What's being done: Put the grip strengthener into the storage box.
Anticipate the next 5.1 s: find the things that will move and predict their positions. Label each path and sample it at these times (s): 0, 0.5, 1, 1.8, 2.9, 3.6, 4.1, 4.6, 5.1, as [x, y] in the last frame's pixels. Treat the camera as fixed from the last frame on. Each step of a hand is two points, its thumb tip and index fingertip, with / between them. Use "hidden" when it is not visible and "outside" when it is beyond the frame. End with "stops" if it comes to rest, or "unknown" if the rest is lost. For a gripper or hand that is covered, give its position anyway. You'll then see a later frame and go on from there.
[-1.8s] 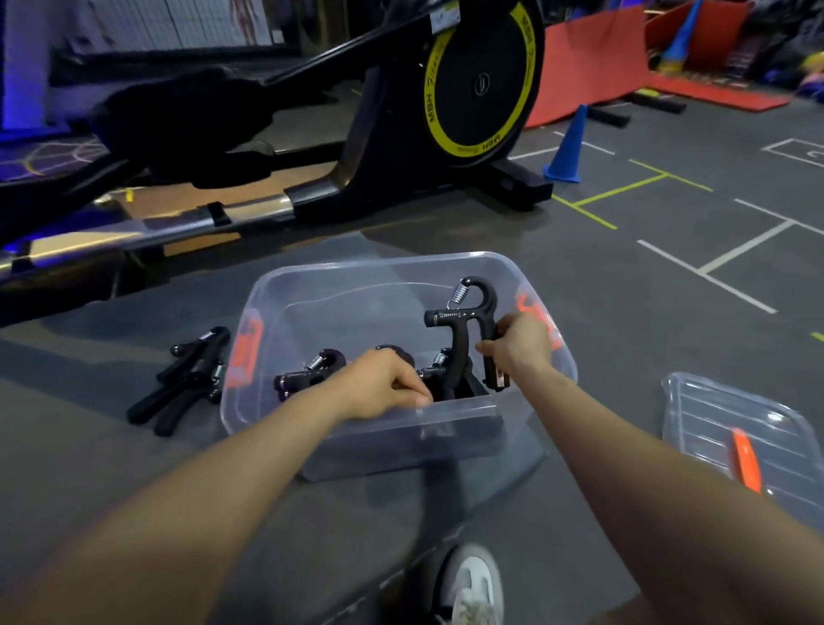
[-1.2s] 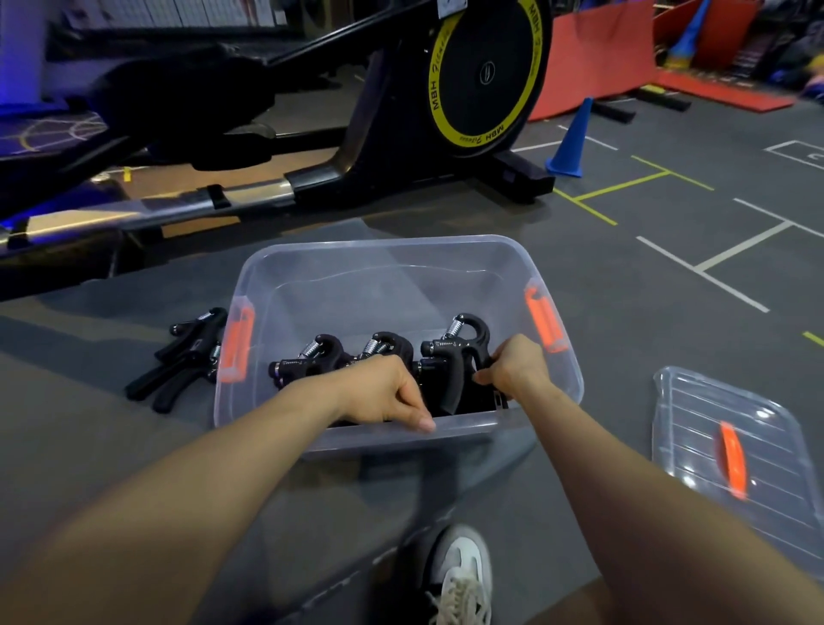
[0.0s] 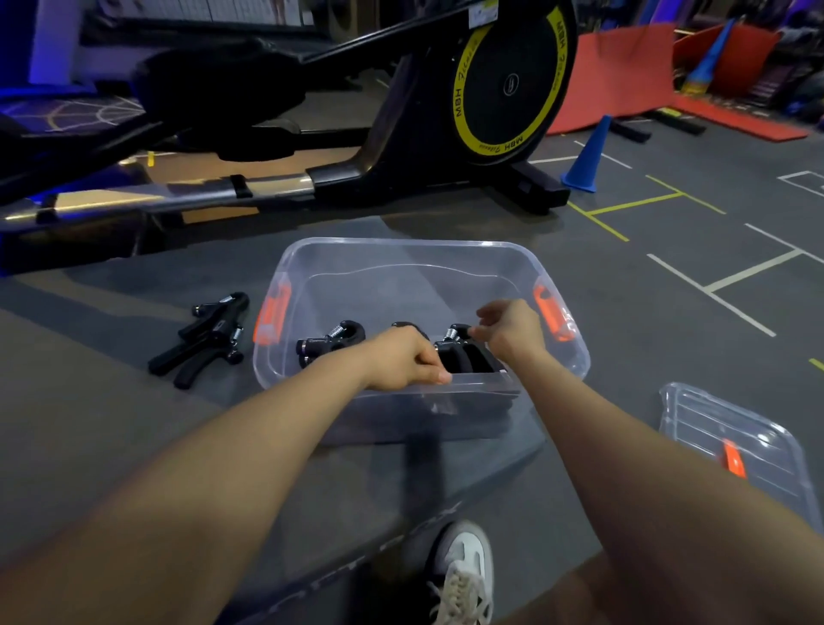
black grip strengthener: [216, 318] [216, 318] [216, 318] [188, 331] [409, 280] [391, 314] [333, 342] [333, 349] [331, 350]
clear storage box with orange latches: [418, 338] [432, 334] stops
left hand: [448, 378]/[444, 381] [205, 334]/[206, 323] [136, 369]/[133, 358] [134, 357]/[128, 350] [395, 314]/[394, 301] [322, 334]/[323, 303] [291, 345]/[270, 312] [290, 350]/[268, 312] [253, 320]/[244, 304]
right hand: [469, 331]/[479, 314] [251, 292]/[263, 280] [198, 342]/[214, 336] [206, 325]/[209, 332] [414, 299]/[438, 305] [407, 333]/[426, 324] [354, 358]/[376, 344] [345, 366]/[360, 350] [322, 315]/[334, 301]

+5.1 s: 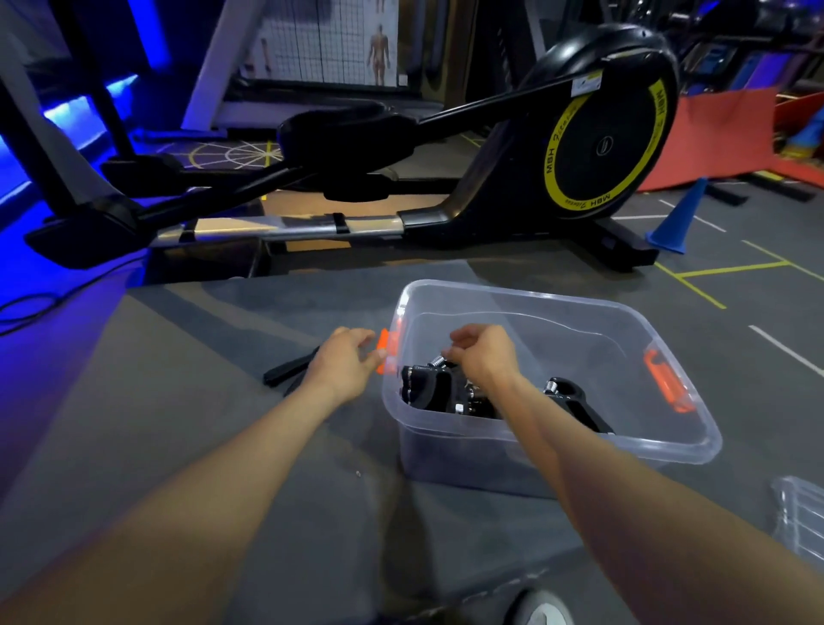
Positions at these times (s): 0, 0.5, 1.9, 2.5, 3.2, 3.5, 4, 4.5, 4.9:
black grip strengthener: [294, 370] [294, 370] [330, 272] [467, 332] [501, 384] [493, 397] [498, 397] [507, 403] [507, 403]
left hand: [383, 351]/[372, 335] [276, 362]/[268, 345] [292, 292]/[306, 306] [431, 343]/[435, 348] [440, 379]/[412, 338] [439, 384]/[411, 345] stops
right hand: [442, 354]/[450, 342] [294, 341]/[312, 335] [344, 306]/[369, 298] [478, 363]/[489, 355] [520, 415]/[533, 412] [514, 420]/[520, 417] [525, 418]/[538, 412] [527, 399]/[540, 406] [524, 410]/[530, 404]

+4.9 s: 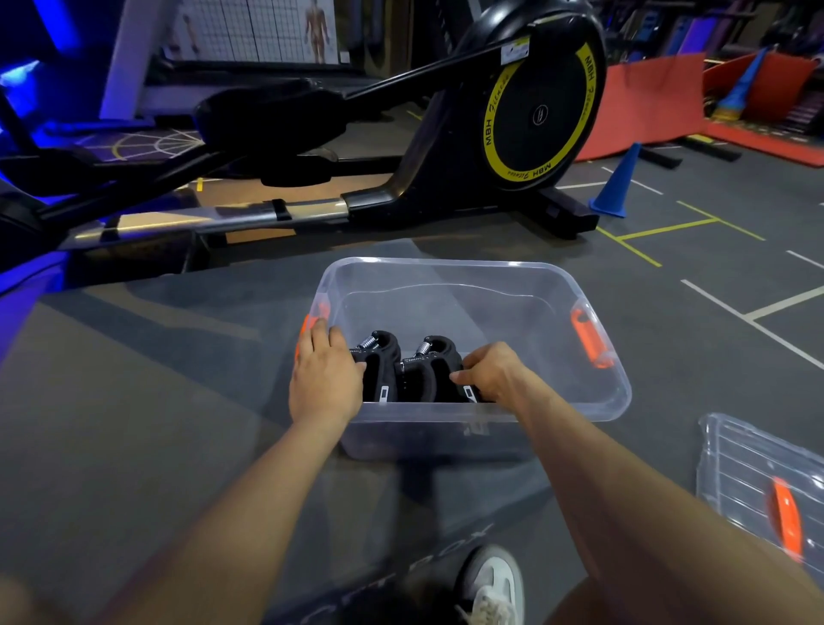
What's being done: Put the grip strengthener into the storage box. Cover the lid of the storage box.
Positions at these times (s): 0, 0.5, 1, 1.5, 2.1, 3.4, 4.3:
clear lid with orange handle: [776, 509] [776, 509] [776, 509] [776, 509] [798, 529] [623, 393] [457, 329]
left hand: [363, 359]/[335, 330] [373, 338]/[347, 316] [646, 344]/[634, 319] [740, 535]/[727, 508] [697, 553]/[682, 538] [596, 209]/[596, 219] [338, 280]/[327, 304]
right hand: [451, 377]/[459, 371] [471, 345]/[482, 335] [751, 372]/[746, 362] [783, 554]/[787, 545] [758, 590]/[750, 573] [672, 265]/[684, 237] [529, 302]/[538, 294]

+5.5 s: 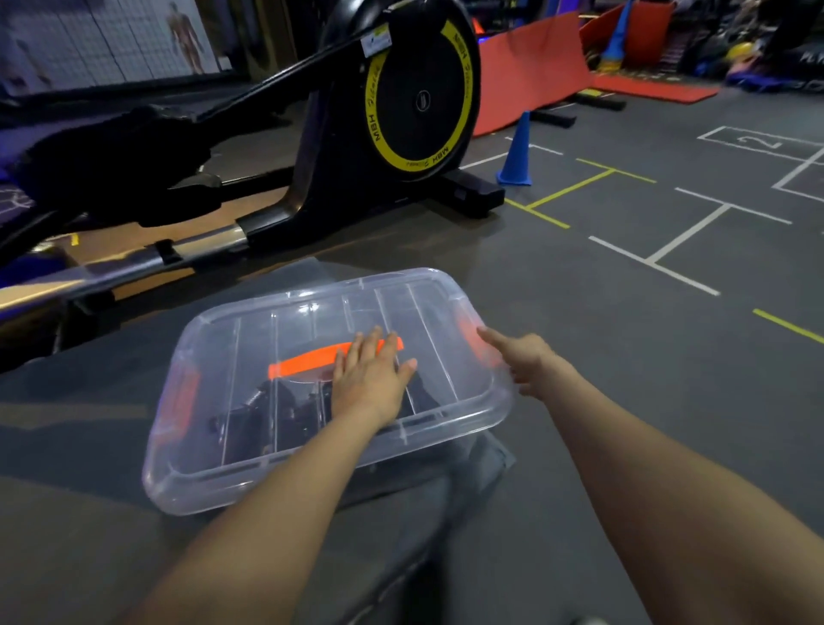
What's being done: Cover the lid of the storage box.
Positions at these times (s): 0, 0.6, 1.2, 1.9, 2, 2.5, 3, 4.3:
clear lid with orange handle: [332, 371] [334, 372] [331, 369] [326, 370] [326, 371] [328, 370] [324, 374] [303, 353]
left hand: [410, 355]/[393, 326] [409, 356]/[394, 327] [205, 399]/[178, 376] [190, 406]/[162, 414] [187, 407]/[166, 411] [181, 405]/[158, 399] [234, 406]/[196, 379] [154, 402]/[139, 428]
right hand: [476, 328]/[496, 357] [463, 332]/[479, 338] [252, 414]/[275, 373] [245, 412]/[267, 370] [244, 413]/[267, 371] [247, 413]/[266, 371] [380, 387]/[397, 342] [420, 286]/[431, 292]

